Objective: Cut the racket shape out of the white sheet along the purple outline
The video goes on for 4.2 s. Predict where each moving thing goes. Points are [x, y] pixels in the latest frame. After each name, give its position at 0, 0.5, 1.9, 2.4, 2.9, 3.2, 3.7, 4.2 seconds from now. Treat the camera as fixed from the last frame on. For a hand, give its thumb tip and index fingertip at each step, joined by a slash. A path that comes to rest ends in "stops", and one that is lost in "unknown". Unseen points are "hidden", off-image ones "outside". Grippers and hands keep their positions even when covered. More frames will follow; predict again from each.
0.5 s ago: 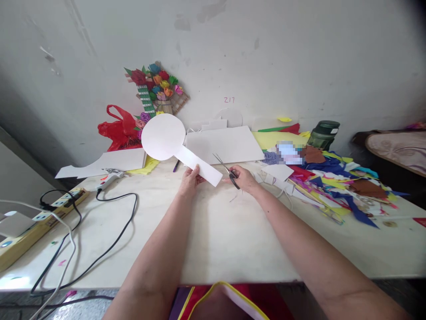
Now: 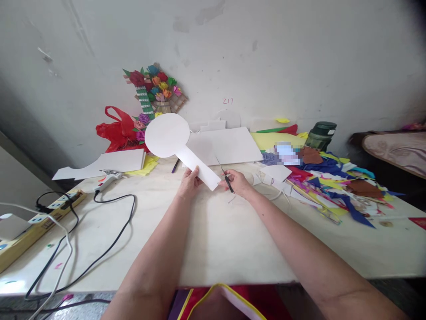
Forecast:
white paper racket cutout: [180, 149] [190, 144] [178, 142] [176, 145] stops
left hand: [199, 168]/[198, 166] [211, 174]/[213, 171] [204, 171]/[204, 166] [203, 169]/[202, 165] stops

